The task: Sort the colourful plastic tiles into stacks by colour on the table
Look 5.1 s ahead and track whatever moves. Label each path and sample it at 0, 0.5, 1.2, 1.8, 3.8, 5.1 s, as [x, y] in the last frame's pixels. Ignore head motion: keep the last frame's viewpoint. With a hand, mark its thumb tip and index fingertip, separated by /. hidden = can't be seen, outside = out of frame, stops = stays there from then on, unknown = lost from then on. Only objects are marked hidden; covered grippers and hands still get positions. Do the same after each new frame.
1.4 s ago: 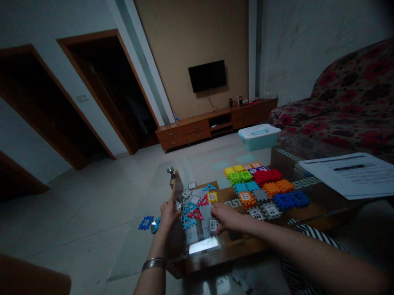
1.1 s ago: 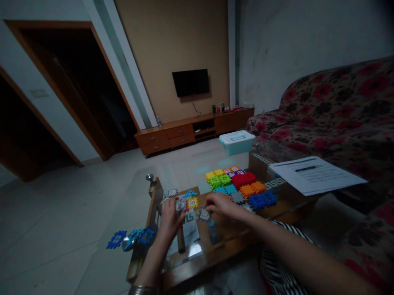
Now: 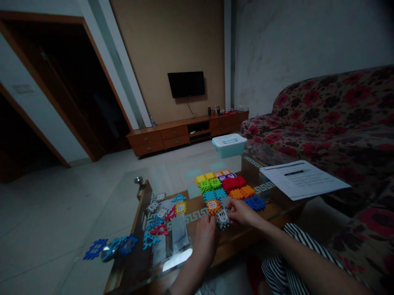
left hand: [213, 234]/[217, 224] [214, 232]/[217, 223] [213, 232]/[217, 224] [214, 231]/[209, 207] [146, 217]/[139, 217] [196, 210]/[195, 203]
right hand: [230, 217]/[226, 211] [232, 217]/[224, 215] [239, 219]/[231, 215] [240, 220]/[231, 213] [239, 214]/[221, 199] [230, 216]/[220, 207]

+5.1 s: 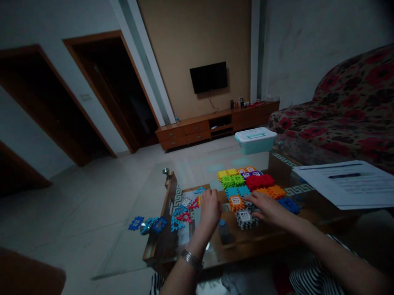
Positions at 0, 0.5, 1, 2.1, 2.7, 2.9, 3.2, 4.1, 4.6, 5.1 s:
yellow window tile: [203, 199] [203, 199] [203, 199] [203, 199] [203, 199] [197, 203] [179, 203] stops
grey window tile: [185, 202] [187, 195] [189, 188] [261, 215] stops
light blue triangle tile: [200, 191] [200, 191] [200, 191] [200, 191] [200, 191] [200, 191] [204, 193] [201, 206] [204, 209] [180, 238]
red triangle tile: [193, 205] [193, 205] [193, 205] [193, 205] [193, 205] [193, 205] [171, 211] stops
left hand: [218, 202]/[217, 196] [184, 202]/[186, 197] [190, 191]/[186, 176] [240, 227]/[235, 202] [198, 235]/[194, 215] [189, 236]/[187, 222] [175, 237]/[177, 222] unknown
right hand: [254, 214]/[243, 203] [217, 218]/[212, 216] [207, 200]/[201, 191] [262, 204]/[258, 202] [217, 211]/[214, 204] [201, 208]/[199, 202] [195, 200]/[188, 193] [206, 210]/[203, 204] [205, 211]/[204, 208] [182, 235]/[173, 232]

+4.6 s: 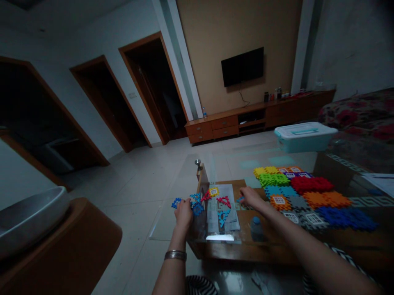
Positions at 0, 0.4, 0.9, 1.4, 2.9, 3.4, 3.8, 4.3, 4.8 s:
dark blue square tile: [176, 203] [176, 203] [176, 203] [176, 203] hidden [323, 204] [338, 210] stops
blue square tile: [198, 209] [198, 209] [198, 209] [198, 209] [275, 185] [357, 199] [358, 203] [353, 210] [349, 211]
light blue triangle tile: [241, 200] [219, 221] [221, 216] stops
light blue triangle tile: [193, 204] [195, 205] [199, 206] [222, 218] [218, 217] stops
left hand: [188, 208]/[191, 200] [187, 213]/[189, 207] [195, 213]/[197, 204] [221, 230]/[219, 212] unknown
right hand: [241, 202]/[240, 199] [219, 219]/[211, 214] [226, 228]/[216, 215] [228, 231]/[214, 214] [276, 186]/[272, 179] [364, 195]/[353, 190] [364, 199]/[355, 195] [354, 204]/[351, 203] [367, 227]/[344, 202]

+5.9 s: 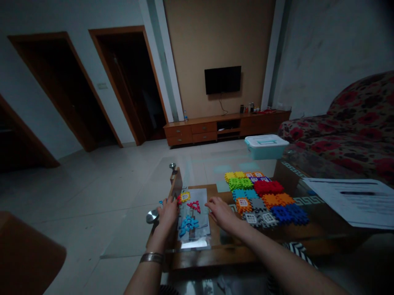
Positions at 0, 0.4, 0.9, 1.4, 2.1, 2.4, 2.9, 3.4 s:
yellow window tile: [185, 197] [182, 202] [183, 201] [183, 203] [183, 203] [186, 209] stops
red triangle tile: [195, 206] [198, 203] [204, 199] [205, 196] [206, 186] stops
red triangle tile: [179, 200] [178, 207] [179, 206] [178, 207] [183, 204] [183, 201] [187, 203] [190, 195]
left hand: [175, 207]/[178, 204] [175, 210]/[178, 207] [177, 209]/[177, 207] [180, 212]/[178, 210] [182, 209]/[185, 208] [181, 205]/[184, 201] [189, 203]/[186, 196] [191, 204]/[188, 201]
right hand: [212, 212]/[206, 208] [190, 209]/[189, 204] [208, 205]/[205, 202] [214, 198]/[209, 198] [192, 205]/[189, 202] [197, 203]/[188, 193] [191, 209]/[185, 205] [193, 197]/[190, 195]

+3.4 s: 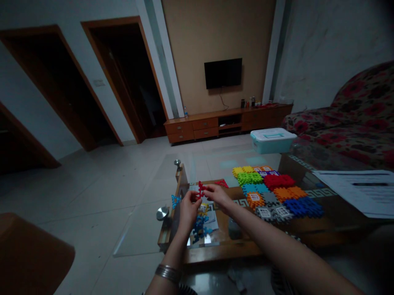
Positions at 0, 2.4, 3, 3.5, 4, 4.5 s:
light blue triangle tile: [203, 220] [203, 220] [205, 225] [223, 190] [229, 184] [235, 178]
light blue triangle tile: [176, 201] [176, 201] [176, 202] [202, 217] [222, 193] [233, 177]
red triangle tile: [201, 190] [227, 178] [227, 178] [227, 178] hidden hidden
left hand: [202, 200]/[198, 196] [194, 218]/[198, 213] [179, 207]/[180, 206] [194, 224]/[203, 215] [213, 203]/[220, 197] [227, 185]/[230, 179]
right hand: [202, 193]/[199, 191] [206, 205]/[201, 202] [211, 228]/[204, 219] [227, 188]/[223, 188] unknown

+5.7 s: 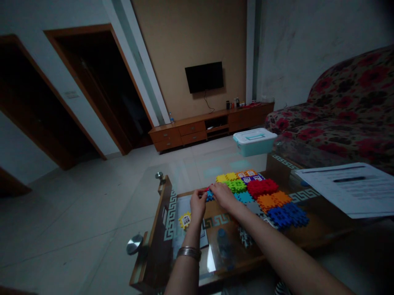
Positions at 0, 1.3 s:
left hand: [207, 193]/[205, 192] [187, 225]/[190, 217]
right hand: [214, 192]/[211, 192] [212, 224]/[204, 221]

